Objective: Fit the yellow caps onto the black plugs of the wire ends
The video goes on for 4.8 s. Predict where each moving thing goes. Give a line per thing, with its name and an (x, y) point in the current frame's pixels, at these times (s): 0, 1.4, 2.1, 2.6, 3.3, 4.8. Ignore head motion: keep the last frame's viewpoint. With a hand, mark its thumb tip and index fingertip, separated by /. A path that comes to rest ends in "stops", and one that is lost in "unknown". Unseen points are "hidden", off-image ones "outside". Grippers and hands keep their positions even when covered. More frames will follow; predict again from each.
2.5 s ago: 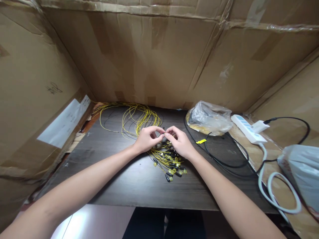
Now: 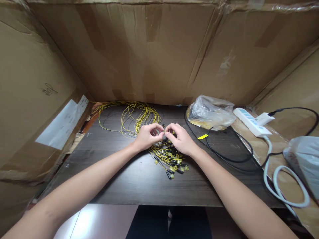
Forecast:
left hand: (164, 135)/(164, 133) (164, 131)/(166, 129) (163, 134)/(164, 124) (163, 134)/(167, 127) (163, 136)/(166, 124) (166, 137)/(168, 133)
right hand: (165, 132)/(166, 136) (165, 131)/(166, 137) (164, 134)/(161, 132) (164, 133)/(161, 132) (170, 128)/(167, 126) (175, 130)/(171, 131)

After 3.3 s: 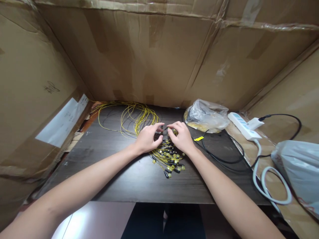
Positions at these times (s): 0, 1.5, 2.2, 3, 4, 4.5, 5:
left hand: (162, 136)/(165, 126) (164, 138)/(167, 134) (163, 140)/(166, 139) (161, 130)/(163, 130) stops
right hand: (168, 129)/(166, 128) (174, 131)/(170, 132) (170, 134)/(165, 135) stops

